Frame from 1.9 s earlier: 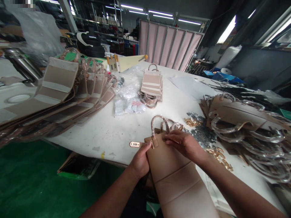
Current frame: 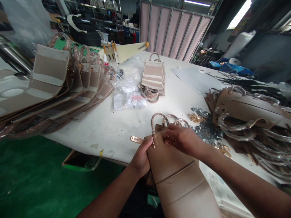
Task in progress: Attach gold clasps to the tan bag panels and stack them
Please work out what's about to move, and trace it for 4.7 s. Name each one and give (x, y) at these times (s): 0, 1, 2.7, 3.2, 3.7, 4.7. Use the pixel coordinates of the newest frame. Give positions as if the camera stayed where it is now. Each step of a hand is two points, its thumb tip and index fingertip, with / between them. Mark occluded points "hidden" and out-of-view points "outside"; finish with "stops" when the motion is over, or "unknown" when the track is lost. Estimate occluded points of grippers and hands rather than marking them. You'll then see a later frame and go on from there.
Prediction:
tan bag panel with handles: (177, 177) (177, 178) (193, 126) (155, 73) stops
right hand: (168, 140)/(165, 139) (165, 141)/(162, 145) (239, 69)/(229, 65) (160, 90)/(161, 91) (210, 132)/(206, 131) (203, 118)/(201, 116)

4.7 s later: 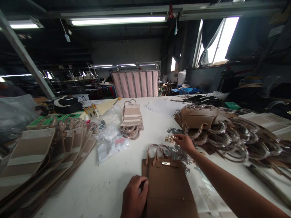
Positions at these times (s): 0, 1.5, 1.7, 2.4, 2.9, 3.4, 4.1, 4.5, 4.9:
tan bag panel with handles: (169, 189) (169, 189) (169, 189) (169, 189) (169, 189) (169, 189) (177, 202) (174, 202) (173, 202)
gold twist-lock clasp: (174, 139) (152, 181) (154, 181) (154, 182) (153, 180) (156, 176) (172, 162) (165, 162) (177, 170)
left hand: (145, 181)/(147, 182) (152, 182)/(151, 178) (153, 183)/(152, 180) (153, 183)/(152, 180) (152, 183)/(151, 179) (158, 183)/(153, 172) (164, 171)/(166, 165) (161, 170)/(162, 163) (160, 170)/(162, 164)
right hand: (174, 139)/(174, 138) (153, 184)/(155, 186) (155, 183)/(156, 188) (156, 177)/(154, 184) (156, 178)/(153, 179) (160, 176)/(158, 179) (175, 160)/(175, 160) (167, 163)/(168, 164) (179, 172)/(178, 171)

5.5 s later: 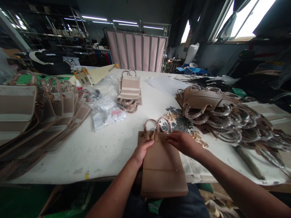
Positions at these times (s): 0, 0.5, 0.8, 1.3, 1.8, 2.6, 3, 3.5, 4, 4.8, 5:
tan bag panel with handles: (163, 165) (163, 165) (163, 164) (162, 164) (163, 164) (163, 166) (162, 165) (162, 168) (162, 170) stops
gold twist-lock clasp: (167, 139) (164, 140) (163, 138) (162, 138) (162, 138) (162, 139) (161, 139) hidden hidden hidden hidden
right hand: (168, 141)/(168, 143) (165, 141)/(162, 142) (166, 140)/(162, 139) (165, 139)/(161, 139) (165, 140)/(161, 141) (164, 142)/(165, 146) (163, 140)/(162, 141) (165, 145)/(161, 142) (162, 148)/(159, 145) (163, 149)/(160, 146) (164, 150)/(160, 146)

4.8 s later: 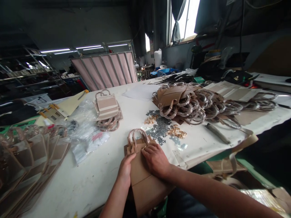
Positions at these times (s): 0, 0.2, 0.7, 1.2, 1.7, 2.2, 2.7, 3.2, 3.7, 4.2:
tan bag panel with handles: (149, 178) (149, 177) (149, 170) (151, 174) (151, 175) (149, 184) stops
gold strap loop clasp: hidden hidden hidden (183, 134) (188, 141) (135, 161) (136, 160) (130, 163) stops
left hand: (136, 150)/(138, 148) (136, 150)/(138, 147) (133, 153)/(136, 152) (134, 154)/(130, 148) (130, 155)/(130, 154) (133, 156)/(129, 162) (124, 162)/(129, 164) (122, 167)/(126, 164) stops
right hand: (145, 156)/(142, 154) (145, 157)/(141, 155) (182, 138)/(180, 136) (185, 138)/(181, 132) (185, 142)/(188, 143) (135, 162)/(138, 163) (134, 163)/(137, 161) (130, 164)/(133, 162) (131, 164)/(132, 161) (130, 165)/(128, 164)

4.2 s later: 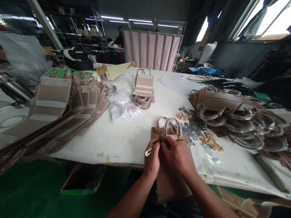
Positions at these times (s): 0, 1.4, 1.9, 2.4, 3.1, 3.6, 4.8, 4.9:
tan bag panel with handles: (172, 170) (176, 161) (176, 161) (176, 161) (177, 162) (177, 161) (186, 172) (188, 174)
gold strap loop clasp: hidden hidden (221, 145) (221, 144) (221, 142) (187, 136) (202, 144) (205, 146)
left hand: (158, 143)/(161, 141) (166, 138)/(155, 131) (187, 144)/(188, 138) (182, 139)/(180, 139) (185, 136)/(186, 133) (187, 126)/(185, 131) (192, 142)/(191, 123) (196, 143)/(196, 123)
right hand: (163, 144)/(161, 142) (225, 145)/(223, 142) (225, 147)/(221, 147) (226, 147)/(226, 151) (228, 144)/(228, 149) (190, 137)/(183, 141) (207, 148)/(202, 147) (210, 151)/(205, 150)

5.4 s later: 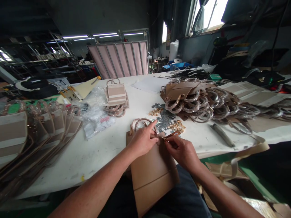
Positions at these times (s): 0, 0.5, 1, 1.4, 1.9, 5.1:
tan bag panel with handles: (152, 170) (153, 169) (152, 168) (152, 169) (147, 165) (109, 88)
right hand: (167, 143)/(166, 145) (167, 143)/(164, 139) (166, 143)/(162, 139) (166, 144)/(162, 144) (160, 140)/(160, 132) (180, 129)/(179, 128)

